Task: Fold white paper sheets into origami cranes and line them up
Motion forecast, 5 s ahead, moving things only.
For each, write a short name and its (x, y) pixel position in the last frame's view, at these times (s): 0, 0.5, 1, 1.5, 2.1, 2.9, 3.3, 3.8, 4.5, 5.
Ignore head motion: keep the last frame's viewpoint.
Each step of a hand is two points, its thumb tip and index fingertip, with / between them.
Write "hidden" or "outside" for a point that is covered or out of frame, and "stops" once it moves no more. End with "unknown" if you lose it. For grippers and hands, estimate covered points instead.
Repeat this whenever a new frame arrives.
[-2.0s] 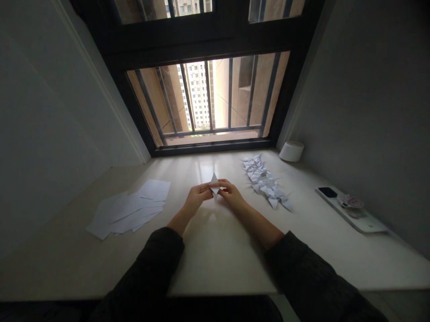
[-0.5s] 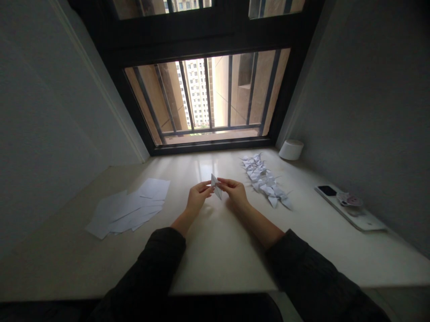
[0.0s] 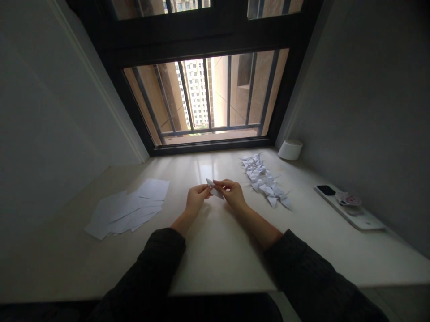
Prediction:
left hand: (214, 186)/(214, 186) (211, 184)/(212, 185) (209, 183)/(210, 181) (207, 181)/(209, 182) (202, 180)/(205, 182) (210, 183)/(212, 184) (211, 185)/(213, 184) (207, 180)/(208, 181) (212, 183)/(211, 180) (213, 186)/(212, 187)
right hand: (216, 185)/(213, 182) (212, 188)/(213, 192) (212, 191)/(212, 195) (210, 192)/(213, 198) (208, 193)/(212, 200) (212, 187)/(213, 193) (212, 188)/(213, 194) (209, 193)/(214, 199) (216, 185)/(214, 187) (218, 183)/(216, 184)

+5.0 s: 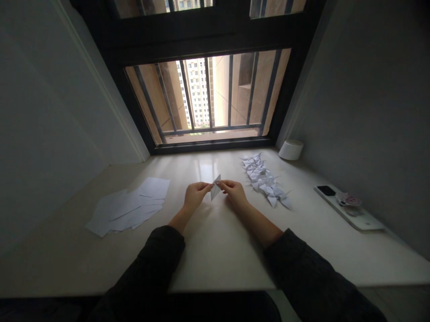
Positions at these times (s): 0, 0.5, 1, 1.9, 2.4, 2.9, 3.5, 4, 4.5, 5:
partly folded white paper crane: (216, 187) (215, 184) (214, 185) (216, 182) (215, 181) (216, 181) (219, 181) stops
left hand: (213, 185)/(213, 186) (215, 186)/(215, 188) (212, 184)/(213, 188) (212, 183)/(210, 178) (212, 185)/(213, 179) (214, 186)/(215, 182) (214, 185)/(215, 181) (213, 185)/(212, 181) (213, 184)/(212, 180) (212, 183)/(210, 178)
right hand: (218, 182)/(216, 184) (218, 182)/(221, 176) (215, 191)/(211, 182) (218, 187)/(217, 177) (217, 187)/(216, 178) (218, 183)/(216, 180) (219, 181)/(218, 182) (219, 181)/(218, 181) (218, 182)/(218, 179) (218, 182)/(219, 177)

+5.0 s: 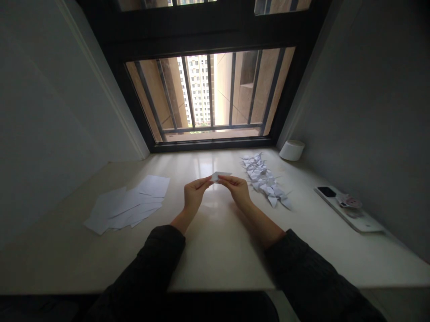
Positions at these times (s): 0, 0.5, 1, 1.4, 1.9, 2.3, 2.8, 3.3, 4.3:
left hand: (213, 182)/(211, 176) (213, 182)/(211, 176) (213, 182)/(210, 176) (213, 182)/(212, 176) (215, 183)/(211, 175) (216, 184)/(212, 175) (214, 184)/(215, 186) (215, 184)/(216, 189) (211, 182)/(210, 184)
right hand: (219, 181)/(219, 176) (220, 180)/(220, 176) (220, 180)/(220, 176) (221, 179)/(221, 175) (221, 180)/(221, 175) (223, 179)/(222, 175) (218, 183)/(225, 179) (224, 178)/(232, 179) (216, 185)/(217, 181)

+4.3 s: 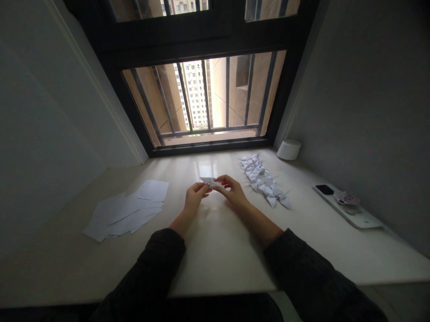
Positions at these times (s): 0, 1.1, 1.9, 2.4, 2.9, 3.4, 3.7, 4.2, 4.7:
right hand: (214, 187)/(215, 183) (216, 186)/(215, 183) (218, 183)/(218, 183) (217, 183)/(218, 182) (217, 184)/(220, 181) (218, 183)/(225, 181) (218, 183)/(223, 177) (215, 185)/(218, 176) (217, 182)/(216, 177)

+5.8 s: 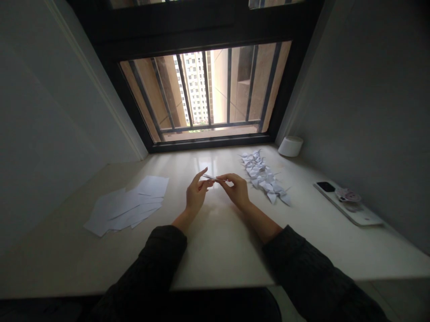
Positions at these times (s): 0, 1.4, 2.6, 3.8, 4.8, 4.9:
left hand: (211, 181)/(207, 170) (210, 181)/(210, 177) (210, 179)/(211, 176) (210, 178)/(207, 176) stops

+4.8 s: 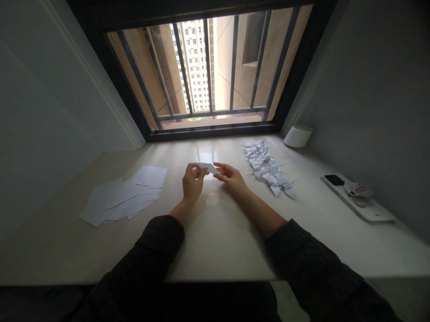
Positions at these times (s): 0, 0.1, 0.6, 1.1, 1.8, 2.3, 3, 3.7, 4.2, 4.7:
left hand: (208, 170)/(202, 170) (211, 172)/(205, 169) (215, 175)/(210, 169) (212, 173)/(209, 168) (210, 172)/(211, 170) (211, 173)/(212, 171) (210, 172)/(211, 172) (211, 173)/(211, 168) stops

